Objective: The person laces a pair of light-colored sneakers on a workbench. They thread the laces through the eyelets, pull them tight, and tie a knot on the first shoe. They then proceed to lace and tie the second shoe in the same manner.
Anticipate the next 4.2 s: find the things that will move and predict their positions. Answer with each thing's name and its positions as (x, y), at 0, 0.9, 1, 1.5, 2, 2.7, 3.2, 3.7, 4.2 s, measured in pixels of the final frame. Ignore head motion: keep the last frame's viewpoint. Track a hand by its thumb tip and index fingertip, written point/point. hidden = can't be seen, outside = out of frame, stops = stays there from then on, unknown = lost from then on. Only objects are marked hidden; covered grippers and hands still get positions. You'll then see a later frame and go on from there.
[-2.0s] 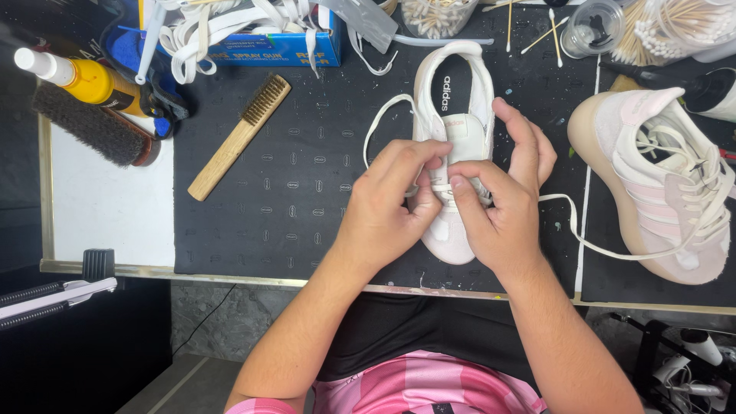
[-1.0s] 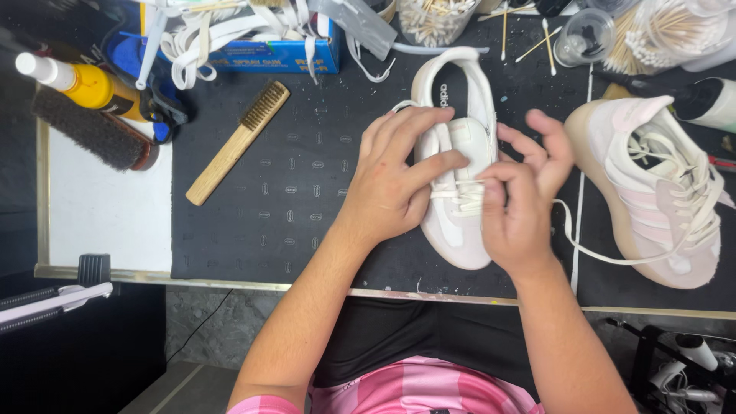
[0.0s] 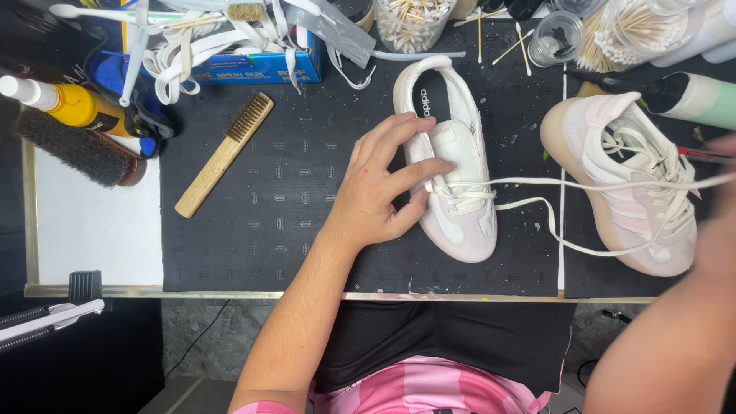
white flat shoelace: (485, 184) (500, 180) (498, 179) (487, 180) (485, 184) (478, 183) (477, 183) (471, 184) (471, 184)
left hand: (418, 194)/(446, 170) (433, 198)/(449, 174) (433, 199)/(448, 175) (436, 177)/(438, 119) (459, 178)/(467, 137) (455, 204)/(444, 191) (463, 204)/(463, 189) (453, 191)/(446, 186) (452, 197)/(450, 190)

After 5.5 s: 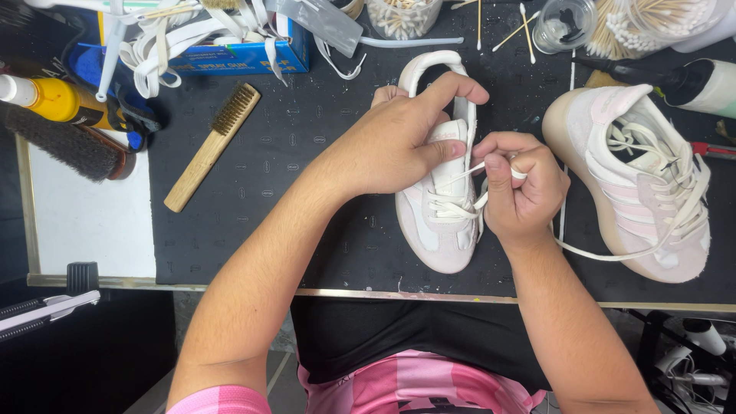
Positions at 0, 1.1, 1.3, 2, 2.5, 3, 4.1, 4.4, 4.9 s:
white flat shoelace: (466, 190) (437, 188) (436, 194) (456, 210) (457, 201) stops
left hand: (463, 150)/(483, 97) (371, 141)/(370, 114) (390, 137)/(378, 126) (476, 177)/(454, 163) (444, 208)/(453, 181) (452, 204)/(455, 190) (448, 199)/(447, 189) (450, 195)/(443, 187) (445, 197)/(435, 184)
right hand: (487, 154)/(509, 169) (473, 220)/(456, 206) (473, 222)/(458, 209) (484, 214)/(488, 205) (480, 213)/(467, 204) (469, 210)/(471, 202) (472, 200)/(484, 180) (471, 192)/(479, 171) (476, 184)/(474, 174)

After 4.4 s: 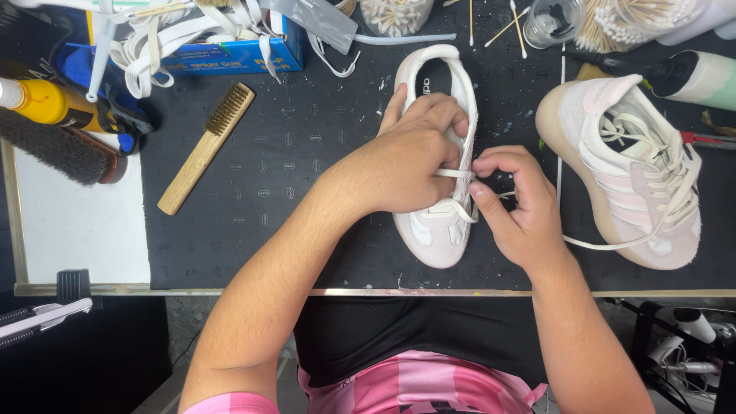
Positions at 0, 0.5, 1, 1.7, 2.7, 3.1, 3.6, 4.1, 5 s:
white and pink Adidas sneaker: (435, 156) (435, 158) (429, 154) (463, 146) (465, 146) (466, 145) (468, 145) (467, 145) (472, 141)
white flat shoelace: (458, 190) (459, 190) (422, 183) (442, 178) (443, 178) (441, 181) (442, 178) (445, 176) (452, 180)
left hand: (450, 189)/(443, 182) (445, 191)/(434, 179) (393, 173)/(362, 131) (436, 226)/(451, 211) (472, 228)/(455, 203) (436, 226)/(433, 218) (436, 225)/(433, 218) (441, 232)/(440, 224) (444, 225)/(446, 207)
right hand: (471, 185)/(478, 165) (475, 177)/(473, 167) (456, 196)/(451, 175) (464, 202)/(462, 191) (466, 202)/(464, 196) (461, 207)/(466, 197) (457, 212)/(460, 193) (452, 201)/(446, 181) (467, 205)/(452, 190)

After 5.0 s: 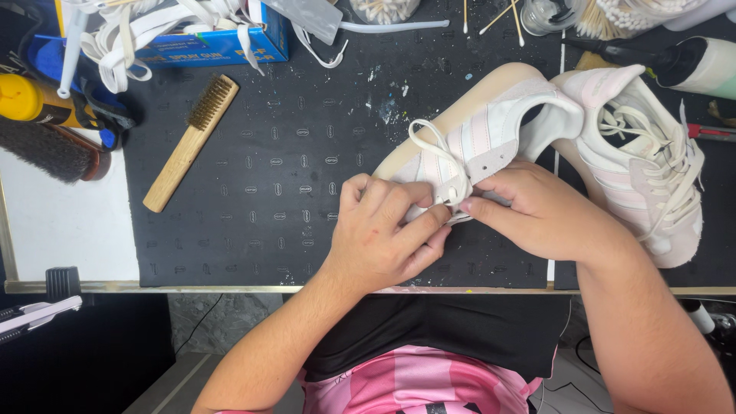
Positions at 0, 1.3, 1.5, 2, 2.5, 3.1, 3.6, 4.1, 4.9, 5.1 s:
white and pink Adidas sneaker: (474, 140) (472, 158) (472, 154) (467, 153) (462, 157) (473, 147) (464, 144) (460, 145) stops
white flat shoelace: (452, 182) (451, 222) (449, 220) (443, 219) (438, 217) (465, 204) (453, 194) (449, 191) (455, 188) (455, 172)
left hand: (443, 229)/(444, 212) (445, 216)/(483, 189) (442, 213)/(479, 184) (445, 211)/(470, 187) (434, 199)/(458, 169) (460, 178)/(458, 170) (436, 176)/(433, 168) (434, 186)/(438, 171) stops
right hand: (468, 209)/(453, 191) (472, 196)/(481, 203) (471, 192)/(478, 202) (466, 197)/(470, 203) (463, 197)/(467, 195) (495, 158)/(500, 162) (465, 189)/(470, 180) (456, 180)/(461, 164) (453, 172)/(447, 163) (478, 142)/(479, 142)

